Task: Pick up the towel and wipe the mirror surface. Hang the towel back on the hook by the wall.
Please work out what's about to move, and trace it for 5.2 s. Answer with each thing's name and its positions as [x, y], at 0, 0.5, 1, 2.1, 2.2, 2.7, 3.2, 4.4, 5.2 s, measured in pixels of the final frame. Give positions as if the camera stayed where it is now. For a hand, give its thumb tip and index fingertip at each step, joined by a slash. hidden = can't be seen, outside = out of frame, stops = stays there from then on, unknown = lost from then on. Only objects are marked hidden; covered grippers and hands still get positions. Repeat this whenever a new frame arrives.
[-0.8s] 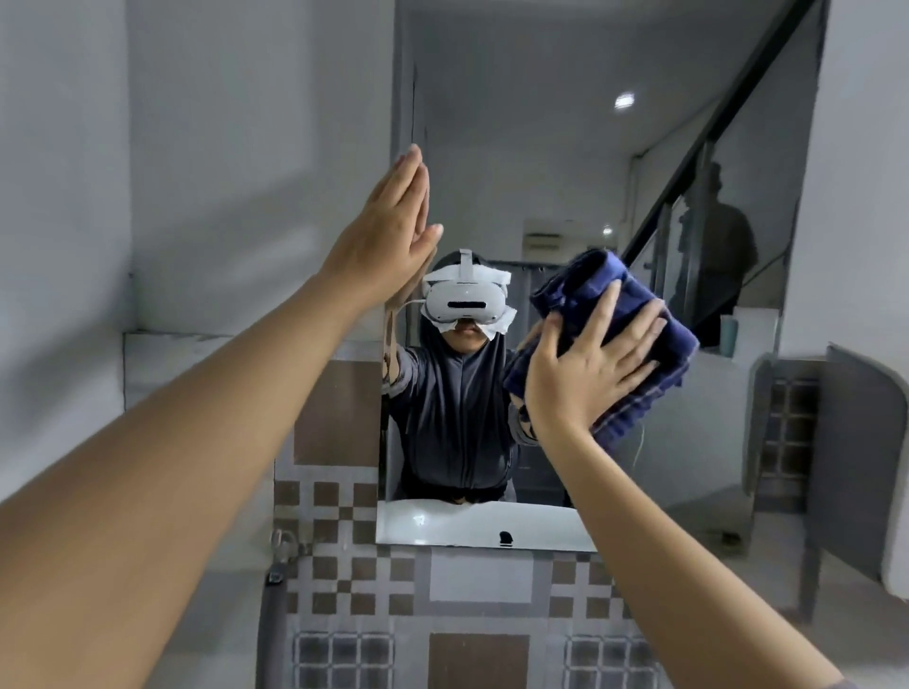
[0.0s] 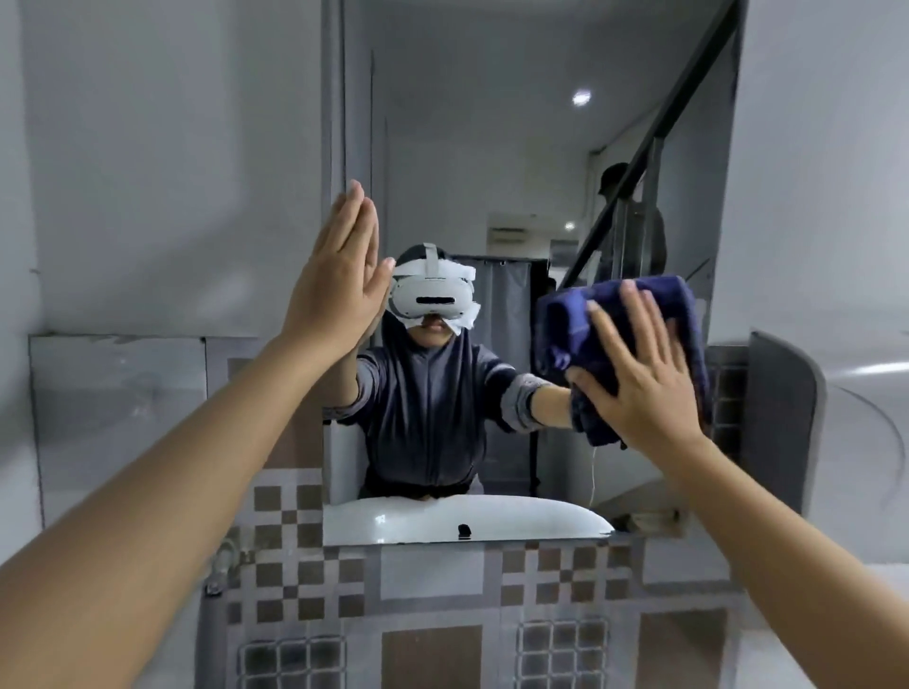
blue plaid towel: [619, 355] [462, 431] [553, 462] [395, 513] [368, 515] [335, 526] [251, 574] [163, 634] [121, 442]
left hand: [386, 252]/[364, 190] [383, 292]/[364, 224] [392, 292]/[368, 233] [321, 480]/[321, 454] [295, 495]/[292, 477] [273, 490]/[281, 478] [214, 477]/[224, 465] [116, 566]/[132, 535] [75, 368]/[86, 351]
right hand: [577, 364]/[598, 304] [399, 421]/[441, 372] [516, 494]/[499, 442] [347, 528]/[364, 472] [323, 547]/[312, 489] [338, 538]/[335, 485] [319, 551]/[340, 507] [219, 518]/[199, 505] [164, 378]/[146, 374]

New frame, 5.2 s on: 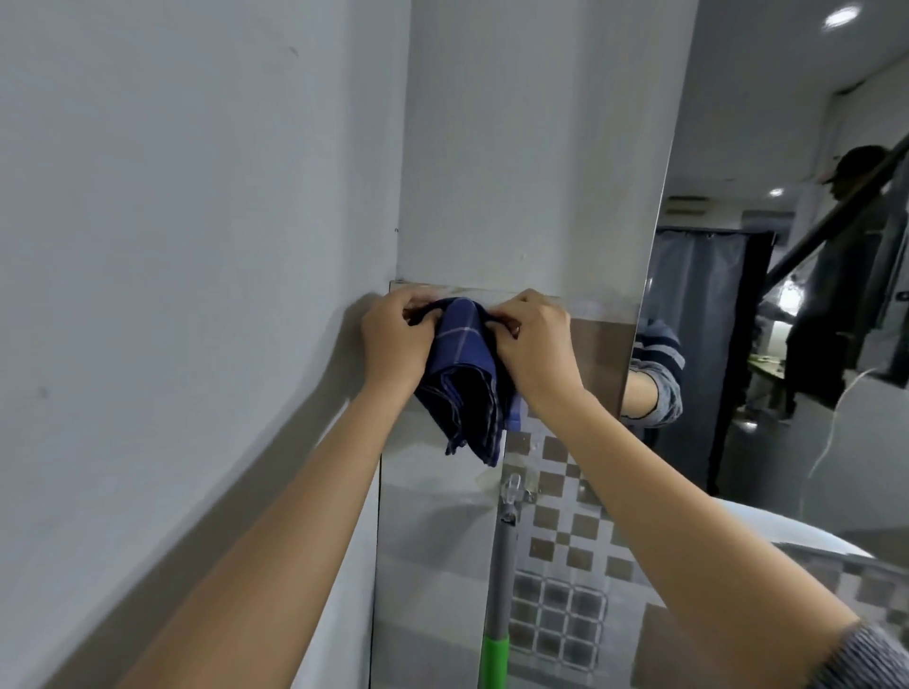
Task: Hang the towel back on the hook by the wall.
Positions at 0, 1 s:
left hand: [436, 309]/[443, 296] [454, 348]/[459, 339]
right hand: [499, 323]/[483, 319] [501, 350]/[497, 351]

